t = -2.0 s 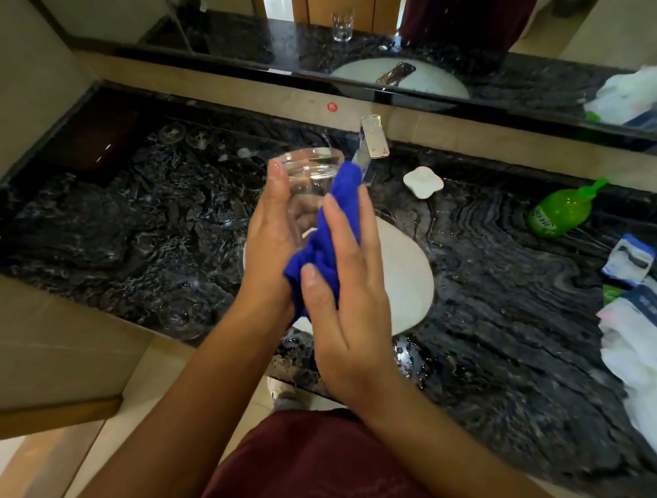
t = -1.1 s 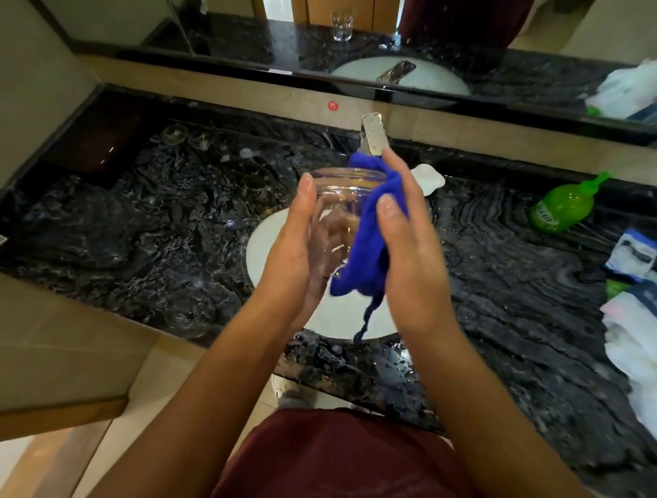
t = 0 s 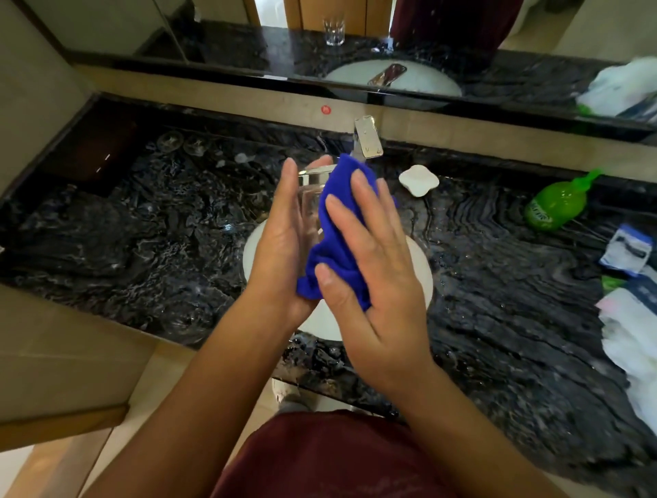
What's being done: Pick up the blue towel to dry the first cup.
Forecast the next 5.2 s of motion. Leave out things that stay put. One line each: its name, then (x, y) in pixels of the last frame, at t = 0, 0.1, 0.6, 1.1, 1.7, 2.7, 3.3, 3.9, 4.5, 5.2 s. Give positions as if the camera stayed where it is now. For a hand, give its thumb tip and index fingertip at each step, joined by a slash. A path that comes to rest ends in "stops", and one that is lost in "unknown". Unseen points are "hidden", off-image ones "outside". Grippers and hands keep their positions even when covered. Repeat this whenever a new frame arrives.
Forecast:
blue towel: (337, 231) (332, 229) (334, 244) (323, 254) (319, 263) (343, 278) (344, 261) (344, 268) (329, 298) (342, 267)
smooth clear glass cup: (314, 205) (309, 207) (319, 204) (307, 198) (300, 200) (346, 206) (312, 232) (322, 233) (312, 231) (307, 210)
left hand: (297, 164)/(341, 178) (292, 172)/(348, 184) (257, 157)/(292, 153) (242, 176)/(296, 161) (218, 186)/(283, 160) (319, 177)/(343, 162) (256, 223)/(313, 181) (247, 188)/(320, 179) (275, 173)/(308, 183) (269, 200)/(311, 206)
right hand: (323, 262)/(335, 201) (322, 255)/(330, 196) (343, 210)/(370, 156) (335, 217)/(350, 171) (324, 221)/(339, 178) (353, 211)/(334, 212) (351, 181)/(314, 192) (338, 206)/(327, 207) (319, 237)/(308, 243) (324, 228)/(324, 218)

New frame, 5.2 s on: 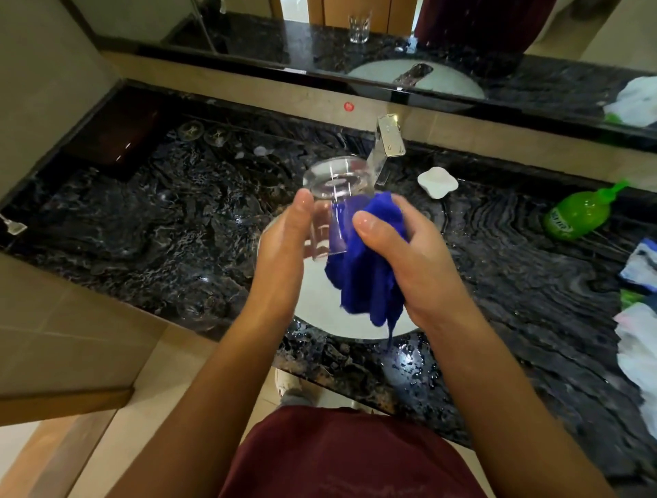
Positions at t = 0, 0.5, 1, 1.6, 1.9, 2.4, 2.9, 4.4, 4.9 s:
blue towel: (370, 262) (406, 194) (337, 201) (396, 206) (402, 194) (339, 243) (294, 257) (261, 238) (258, 240)
smooth clear glass cup: (337, 203) (320, 228) (323, 242) (338, 226) (359, 220) (268, 171) (256, 199) (271, 235) (249, 229)
left hand: (301, 191)/(338, 200) (344, 249)/(329, 218) (358, 254)/(346, 229) (379, 224)/(356, 197) (392, 246)/(372, 205) (266, 160)/(289, 159) (266, 207)/(220, 129) (249, 203)/(262, 217) (217, 189)/(244, 184)
right hand: (356, 221)/(352, 212) (417, 152)/(410, 167) (329, 210)/(310, 187) (389, 201)/(358, 185) (390, 179)/(360, 165) (361, 180)/(327, 198) (294, 184)/(291, 206) (245, 302)/(248, 242) (281, 245)/(274, 250)

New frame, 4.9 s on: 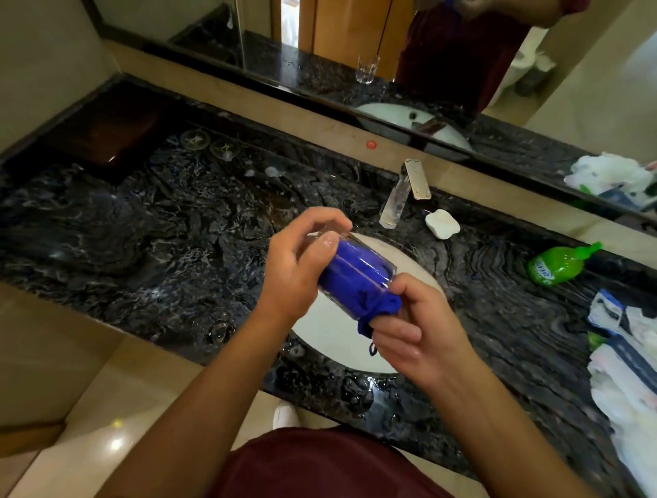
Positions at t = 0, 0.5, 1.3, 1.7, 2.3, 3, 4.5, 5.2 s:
blue towel: (359, 282) (351, 266) (363, 262) (391, 280) (369, 271) (376, 282) (366, 292) (341, 290)
smooth clear glass cup: (354, 271) (354, 260) (357, 260) (344, 256) (326, 270) (367, 274) (335, 296) (334, 285)
left hand: (329, 229)/(347, 224) (326, 219)/(349, 225) (335, 217)/(349, 230) (326, 209)/(346, 222) (336, 231)/(354, 245) (358, 241)/(368, 271) (340, 263)/(351, 295) (326, 258)/(346, 285)
right hand: (383, 290)/(380, 295) (373, 288)/(340, 255) (362, 308)/(351, 249) (414, 302)/(401, 284) (384, 298)/(356, 268) (398, 315)/(354, 257) (362, 298)/(381, 245) (365, 309)/(354, 272)

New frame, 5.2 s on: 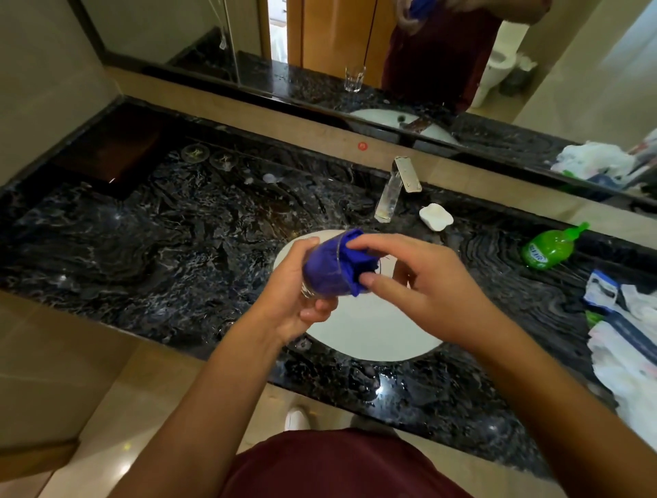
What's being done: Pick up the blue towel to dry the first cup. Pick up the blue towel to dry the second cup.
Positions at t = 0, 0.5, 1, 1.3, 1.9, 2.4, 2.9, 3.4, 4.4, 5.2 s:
blue towel: (339, 265) (340, 265) (407, 258) (380, 307) (322, 289) (307, 278) (274, 281) (276, 286) (364, 323) (460, 233)
smooth clear glass cup: (334, 267) (332, 268) (296, 249) (332, 247) (251, 263) (146, 258) (129, 262) (137, 267) stops
faceted clear glass cup: (237, 317) (237, 317) (237, 317) (237, 317) (237, 317) (237, 317) (237, 317) (237, 317) (230, 292) (545, 209)
left hand: (324, 243)/(344, 267) (311, 244)/(331, 264) (262, 238)/(305, 244) (338, 251)/(312, 237) (272, 268)/(245, 244) (164, 274)/(138, 249) (149, 274)/(126, 254) (148, 258)/(120, 234) (260, 321)/(237, 287) (423, 204)/(416, 214)
right hand: (362, 281)/(350, 248) (348, 262)/(365, 237) (419, 234)/(433, 241) (363, 241)/(341, 243) (297, 253)/(295, 240) (301, 243)/(303, 237) (271, 247)/(274, 242) (272, 251)/(275, 246) (354, 284)/(354, 281) (447, 245)/(472, 201)

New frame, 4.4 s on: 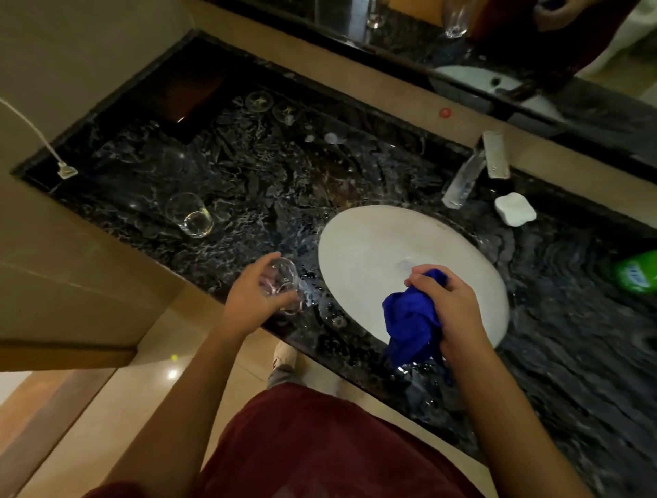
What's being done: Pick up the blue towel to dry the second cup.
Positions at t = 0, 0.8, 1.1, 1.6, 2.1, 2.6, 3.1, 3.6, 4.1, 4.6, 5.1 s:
blue towel: (413, 323) (579, 258) (552, 252) (524, 257) (542, 257) (566, 252) (541, 301) (545, 267) (525, 279) (589, 270) (543, 264)
faceted clear glass cup: (280, 284) outside outside outside outside outside outside hidden hidden hidden hidden
left hand: (303, 294)/(284, 255) (531, 209)/(510, 215) (539, 195)/(520, 213) (484, 186)/(525, 216) (505, 177)/(499, 189) (498, 176)/(490, 182) (541, 212)/(511, 180) (516, 198)/(510, 210) (459, 190)/(505, 225) (513, 170)/(500, 207) (466, 188)/(524, 222)
right hand: (410, 279)/(411, 274) (556, 270)/(609, 218) (510, 277)/(545, 223) (494, 293)/(504, 252) (503, 292)/(532, 246) (535, 288)/(561, 238) (583, 282)/(569, 243) (515, 303)/(533, 237) (505, 323)/(519, 259) (530, 299)/(600, 240) (506, 291)/(557, 244)

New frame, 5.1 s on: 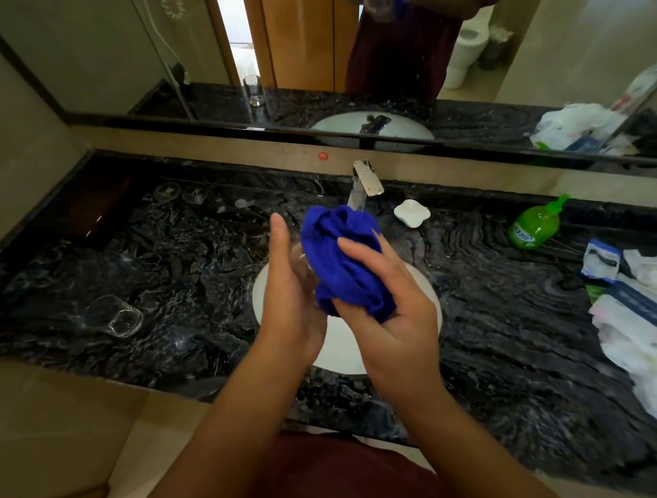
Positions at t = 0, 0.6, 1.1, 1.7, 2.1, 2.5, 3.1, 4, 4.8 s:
blue towel: (344, 259) (342, 236) (359, 256) (350, 252) (317, 286) (364, 299) (345, 273) (377, 299) (365, 281)
faceted clear glass cup: (304, 267) (323, 292) (307, 272) (315, 268) (277, 248) (323, 258) (306, 259) (352, 271) (319, 248)
left hand: (282, 219)/(346, 229) (302, 229)/(339, 238) (277, 224)/(318, 227) (303, 221)/(349, 240) (271, 238)/(289, 240) (270, 226)/(301, 209) (289, 222)/(319, 230) (342, 231)/(322, 197) (308, 251)/(295, 235)
right hand: (332, 289)/(342, 241) (333, 253)/(338, 200) (342, 263)/(350, 227) (338, 274)/(353, 224) (314, 320)/(318, 263) (362, 272)/(355, 262) (322, 306)/(340, 243) (396, 248)/(359, 254) (349, 281)/(352, 272)

